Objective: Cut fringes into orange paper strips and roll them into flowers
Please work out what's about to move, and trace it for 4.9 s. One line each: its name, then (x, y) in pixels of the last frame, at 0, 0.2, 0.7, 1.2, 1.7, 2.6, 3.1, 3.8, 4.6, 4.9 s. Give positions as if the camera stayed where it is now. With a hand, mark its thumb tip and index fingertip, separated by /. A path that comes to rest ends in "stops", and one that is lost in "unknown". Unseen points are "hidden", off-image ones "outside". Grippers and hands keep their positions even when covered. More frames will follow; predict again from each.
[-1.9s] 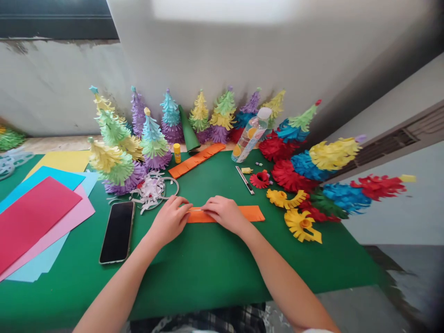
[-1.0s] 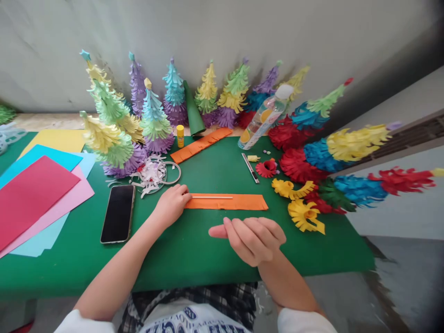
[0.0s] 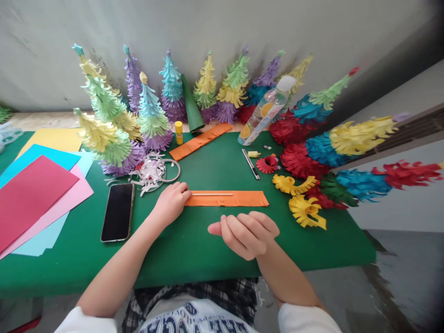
right hand: (206, 226)/(222, 223) (205, 223)/(220, 222) (211, 193)/(209, 195) (210, 193)/(209, 196) (214, 192)/(210, 196) (212, 193)/(210, 193) (212, 193)/(211, 195) (215, 189)/(212, 193) (222, 189)/(216, 191) (222, 191)/(217, 194)

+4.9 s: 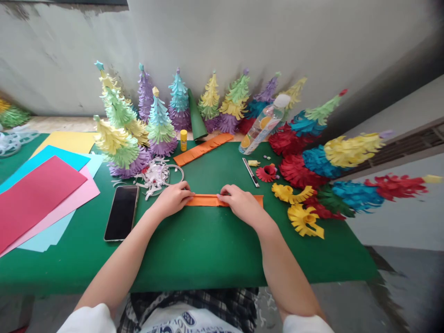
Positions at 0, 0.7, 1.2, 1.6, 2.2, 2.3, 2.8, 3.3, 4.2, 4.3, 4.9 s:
right hand: (223, 197)/(218, 200) (231, 195)/(226, 198) (231, 198)/(229, 198) (231, 199)/(230, 200) (232, 199)/(230, 199) (232, 199)/(230, 200) (223, 197)/(219, 199) (219, 198)/(217, 199) (223, 200)/(217, 202) (222, 198)/(217, 202) (219, 199)/(216, 202)

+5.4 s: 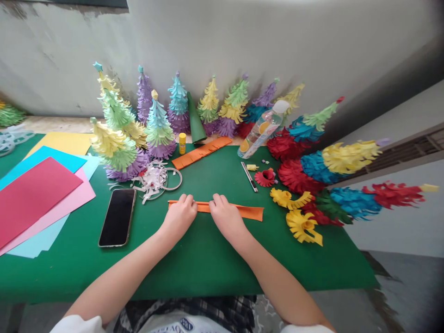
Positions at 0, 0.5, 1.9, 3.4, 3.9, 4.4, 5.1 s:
orange paper strip: (209, 208) (211, 209) (220, 211) (219, 210) (216, 207) stops
right hand: (215, 206)/(212, 208) (219, 207)/(215, 210) (234, 204)/(233, 208) (229, 203)/(226, 207) (227, 204)/(224, 207) (228, 203)/(222, 203) (222, 207)/(217, 209)

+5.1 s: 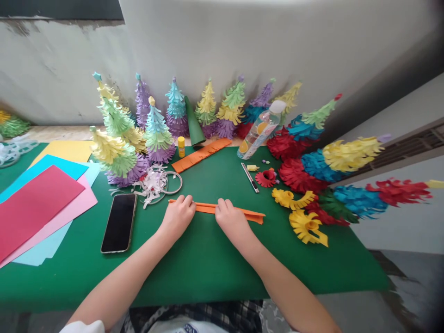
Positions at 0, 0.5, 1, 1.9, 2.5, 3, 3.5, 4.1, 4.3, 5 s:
orange paper strip: (214, 209) (214, 209) (215, 211) (211, 211) (211, 214) (213, 215) (215, 220) (215, 223) (216, 223) (216, 227)
left hand: (189, 205)/(189, 209) (189, 215)/(197, 203) (186, 218)/(194, 203) (185, 218)/(193, 207) (186, 224)/(196, 207) (185, 225)/(195, 212) (188, 234)/(195, 217) (187, 235)/(196, 218) (188, 236)/(196, 219) (191, 241)/(196, 224)
right hand: (223, 209)/(218, 211) (221, 220)/(215, 206) (216, 227)/(216, 209) (208, 220)/(211, 208) (198, 229)/(211, 211) (199, 228)/(205, 212) (197, 236)/(204, 217) (198, 237)/(205, 220) (199, 239)/(205, 221) (200, 239)/(204, 224)

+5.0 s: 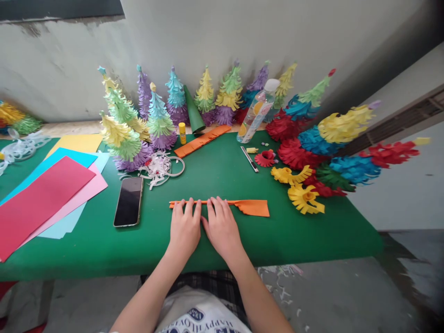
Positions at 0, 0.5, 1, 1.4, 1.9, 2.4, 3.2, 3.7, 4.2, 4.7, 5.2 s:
orange paper strip: (218, 203) (218, 203) (218, 203) (218, 205) (219, 207) (218, 208) (218, 209) (219, 209) (220, 210) stops
left hand: (195, 216)/(199, 201) (194, 216)/(200, 201) (194, 216)/(200, 201) (193, 219)/(200, 203) (193, 222)/(200, 206) (192, 222)/(200, 207) (193, 221)/(199, 206) (194, 221)/(199, 206) (195, 222)/(199, 208) stops
right hand: (203, 214)/(207, 201) (202, 215)/(206, 201) (203, 214)/(203, 202) (203, 216)/(203, 203) (203, 218)/(203, 207) (203, 219)/(204, 206) (202, 220)/(203, 207) stops

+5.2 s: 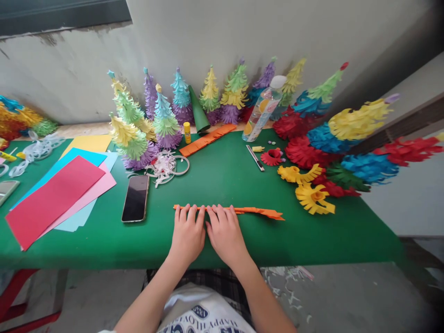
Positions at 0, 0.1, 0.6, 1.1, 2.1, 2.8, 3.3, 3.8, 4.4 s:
orange paper strip: (226, 210) (227, 210) (225, 210) (227, 211) (226, 211) (222, 210) (216, 201) (223, 197) (220, 201)
left hand: (201, 223)/(204, 208) (202, 222)/(204, 207) (202, 224)/(205, 209) (200, 224)/(204, 209) (197, 223)/(204, 209) (195, 212)/(207, 205) (193, 212)/(206, 204) (194, 215)/(202, 208) (194, 218)/(205, 213)
right hand: (208, 220)/(207, 208) (208, 219)/(207, 208) (208, 219)/(207, 210) (208, 221)/(206, 209) (210, 220)/(205, 209) (225, 226)/(218, 209) (225, 226)/(216, 214) (227, 221)/(219, 212) (227, 219)/(219, 211)

